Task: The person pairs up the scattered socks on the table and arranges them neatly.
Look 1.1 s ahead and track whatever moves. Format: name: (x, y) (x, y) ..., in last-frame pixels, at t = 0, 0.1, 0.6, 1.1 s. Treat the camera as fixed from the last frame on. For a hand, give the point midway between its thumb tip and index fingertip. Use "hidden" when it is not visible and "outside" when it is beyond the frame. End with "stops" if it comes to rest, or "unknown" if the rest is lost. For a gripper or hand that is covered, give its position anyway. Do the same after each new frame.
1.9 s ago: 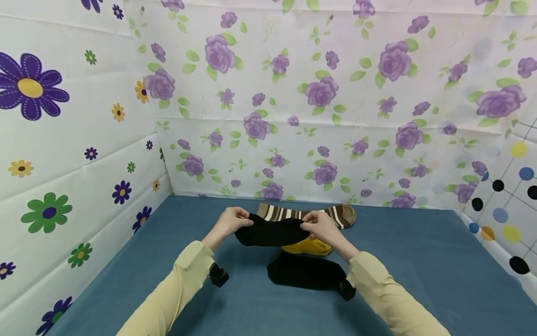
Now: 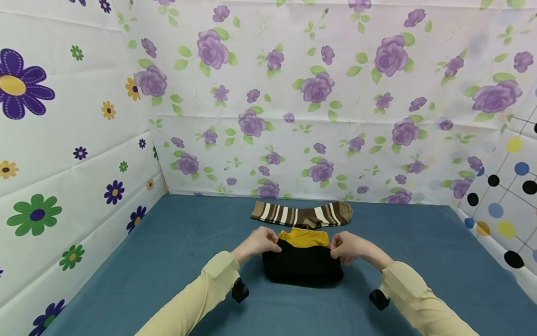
right hand: (326, 251) (327, 253) (329, 259) (331, 264)

